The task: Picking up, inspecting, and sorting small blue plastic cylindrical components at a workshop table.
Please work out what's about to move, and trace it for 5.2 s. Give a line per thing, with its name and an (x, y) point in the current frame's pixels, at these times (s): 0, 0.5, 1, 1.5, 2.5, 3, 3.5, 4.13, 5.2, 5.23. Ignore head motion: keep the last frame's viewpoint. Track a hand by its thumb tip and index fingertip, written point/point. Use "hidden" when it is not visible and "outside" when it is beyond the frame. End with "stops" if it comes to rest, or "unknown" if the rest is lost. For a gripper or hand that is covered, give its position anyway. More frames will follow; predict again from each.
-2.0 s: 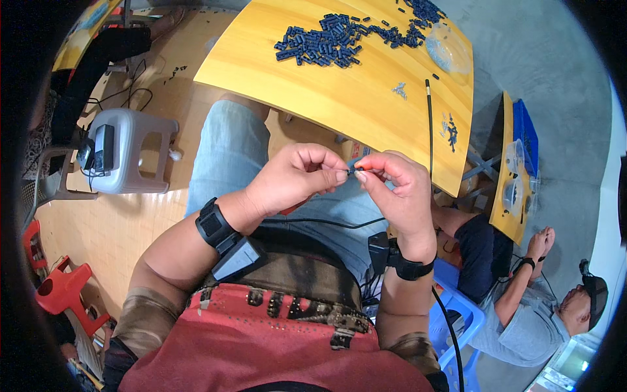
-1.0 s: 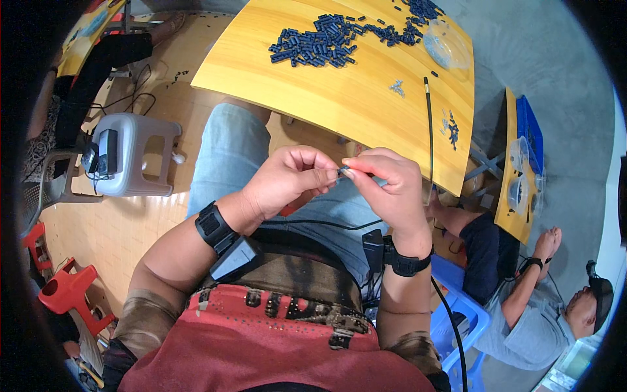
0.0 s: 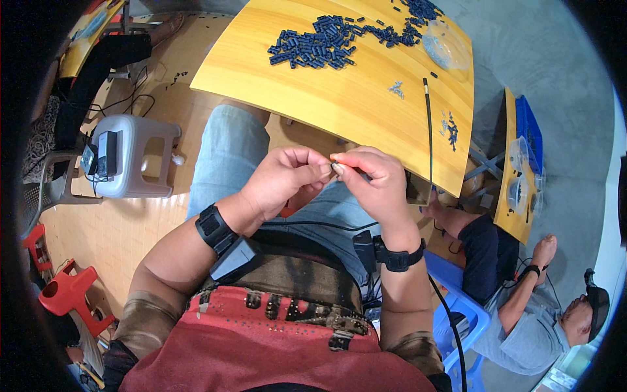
small dark blue plastic sleeve: (335, 166) (332, 161) (333, 164) (331, 151) (336, 142) (335, 141) (333, 141) hidden hidden hidden
left hand: (325, 168)/(326, 173) (322, 159)/(331, 166) (322, 161)/(329, 169) (326, 152)/(332, 159) (331, 144)/(336, 151) (332, 140)/(335, 147) (331, 144)/(338, 148) (330, 145)/(337, 149) (324, 160)/(331, 166) (321, 158)/(329, 164)
right hand: (338, 171)/(336, 163) (323, 176)/(335, 154) (325, 178)/(335, 157) (331, 163)/(343, 147) (339, 150)/(346, 134) (341, 147)/(348, 125) (341, 147)/(345, 124) (340, 146)/(341, 124) (421, 191)/(422, 190) (416, 191)/(417, 189)

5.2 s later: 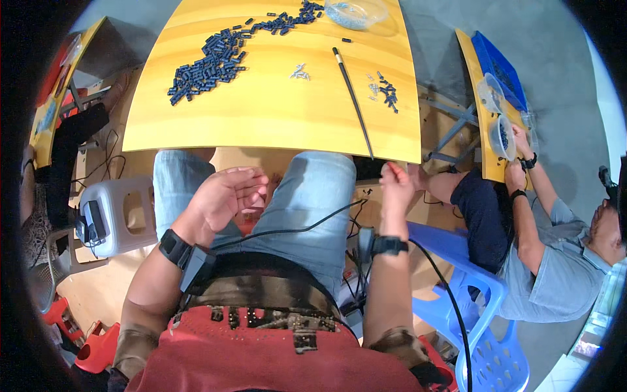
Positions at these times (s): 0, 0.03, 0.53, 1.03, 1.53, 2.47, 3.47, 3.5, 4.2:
small dark plastic insert: hidden hidden hidden hidden (251, 73) (238, 142) (238, 153) (239, 153) (251, 161)
left hand: (249, 173)/(260, 176) (245, 172)/(257, 175) (243, 177)/(254, 180) (210, 163)/(224, 164) (201, 160)/(216, 161) (229, 145)/(236, 145) (233, 154)/(239, 154) (234, 155)/(240, 155) (238, 162)/(247, 167)
right hand: (384, 169)/(386, 167) (377, 170)/(380, 168) (211, 151)/(208, 140) (269, 76)/(272, 74) (255, 76)/(257, 72) (242, 146)/(243, 139) (242, 164)/(241, 148) (243, 165)/(242, 149) outside/(265, 383)

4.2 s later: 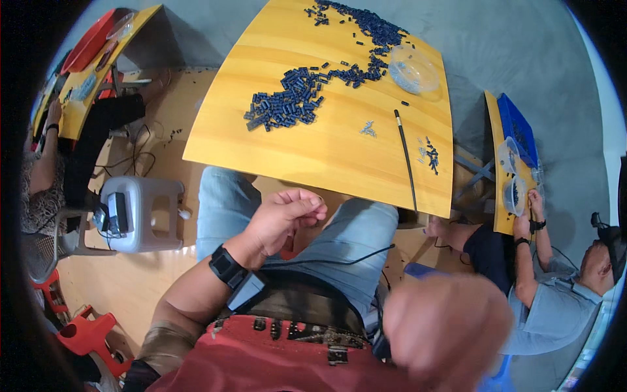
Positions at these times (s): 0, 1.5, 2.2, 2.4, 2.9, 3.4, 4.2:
small dark plastic insert: (321, 202) (316, 148) (314, 153) stops
left hand: (310, 201)/(316, 206) (305, 150)/(312, 153) stops
right hand: (444, 364)/(417, 352) (369, 157)/(372, 156) (361, 139)/(362, 139) (359, 146)/(359, 143) (364, 150)/(366, 146) (358, 143)/(361, 145) (356, 143)/(359, 143)

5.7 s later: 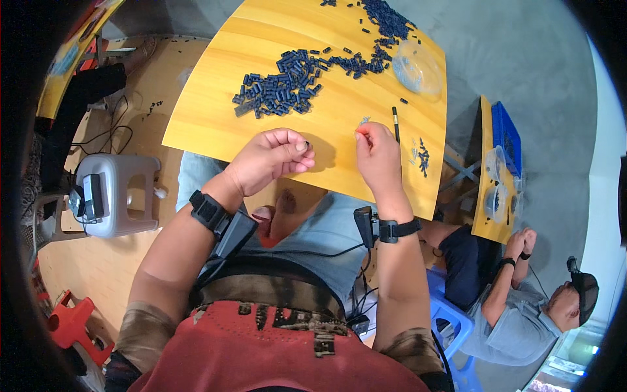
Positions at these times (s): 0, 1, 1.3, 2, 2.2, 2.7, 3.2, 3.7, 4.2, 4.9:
small dark plastic insert: (308, 145) (317, 198) (316, 209) (316, 217) (315, 212) (312, 205) (307, 200) (303, 192) (308, 165) (298, 145)
tiny silver metal pin: hidden (322, 196) (320, 212) (317, 227) (314, 226) (314, 208) (312, 191) (311, 177) (310, 164) (300, 143)
left hand: (299, 147)/(303, 148) (308, 203)/(313, 199) (309, 214)/(313, 209) (308, 223)/(313, 217) (306, 219)/(309, 212) (303, 213)/(305, 208) (296, 197)/(304, 196) (293, 188)/(300, 189) (297, 164)/(301, 167) (288, 144)/(293, 149)
right hand: (358, 138)/(359, 137) (330, 200)/(325, 193) (328, 213)/(322, 209) (326, 230)/(319, 223) (323, 230)/(313, 221) (321, 221)/(317, 204) (305, 214)/(310, 195) (303, 203)/(306, 191) (331, 173)/(335, 154) (353, 81)/(351, 80)

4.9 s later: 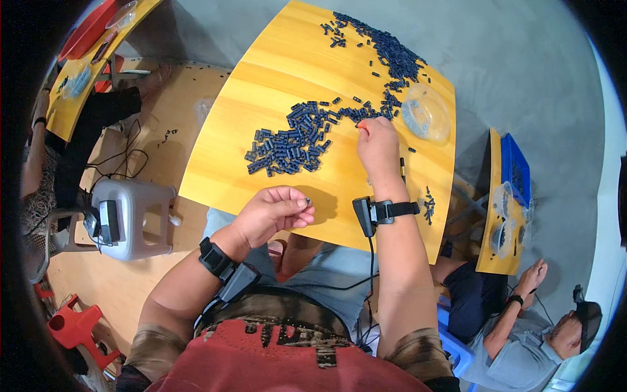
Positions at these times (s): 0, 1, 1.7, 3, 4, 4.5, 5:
small dark plastic insert: (308, 202) (309, 202) (314, 216) (328, 256) (324, 255) (318, 251) hidden
tiny silver metal pin: (310, 200) (311, 200) (316, 215) hidden hidden hidden hidden
small dark blue plastic sleeve: (358, 125) hidden (353, 199) (336, 252) (331, 254) (323, 249) (321, 250)
left hand: (299, 201)/(303, 205) (301, 203)/(306, 205) (306, 218)/(311, 216) (321, 262)/(324, 259) (320, 262)/(319, 262) (315, 258)/(315, 257) (316, 257)/(317, 258)
right hand: (363, 130)/(361, 129) (358, 160)/(355, 155) (349, 205)/(352, 197) (335, 259)/(339, 251) (331, 258)/(334, 255) (326, 255)/(326, 249) (324, 256)/(322, 248)

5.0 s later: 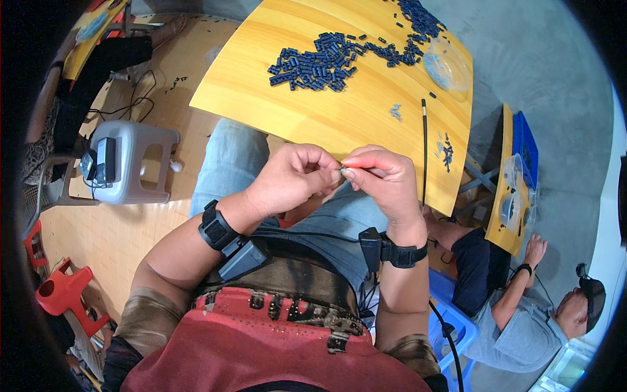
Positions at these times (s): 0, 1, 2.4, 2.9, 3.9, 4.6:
small dark blue plastic sleeve: (344, 168) (336, 168) (340, 172) (339, 171) (341, 169) (371, 211)
left hand: (338, 174)/(338, 179) (327, 162)/(339, 168) (331, 171)/(337, 177) (335, 167)/(337, 172) (336, 165)/(341, 172) (343, 197)/(342, 206)
right hand: (346, 176)/(345, 166) (326, 181)/(340, 160) (337, 184)/(348, 174) (338, 181)/(349, 176) (340, 179)/(349, 176) (362, 219)/(368, 208)

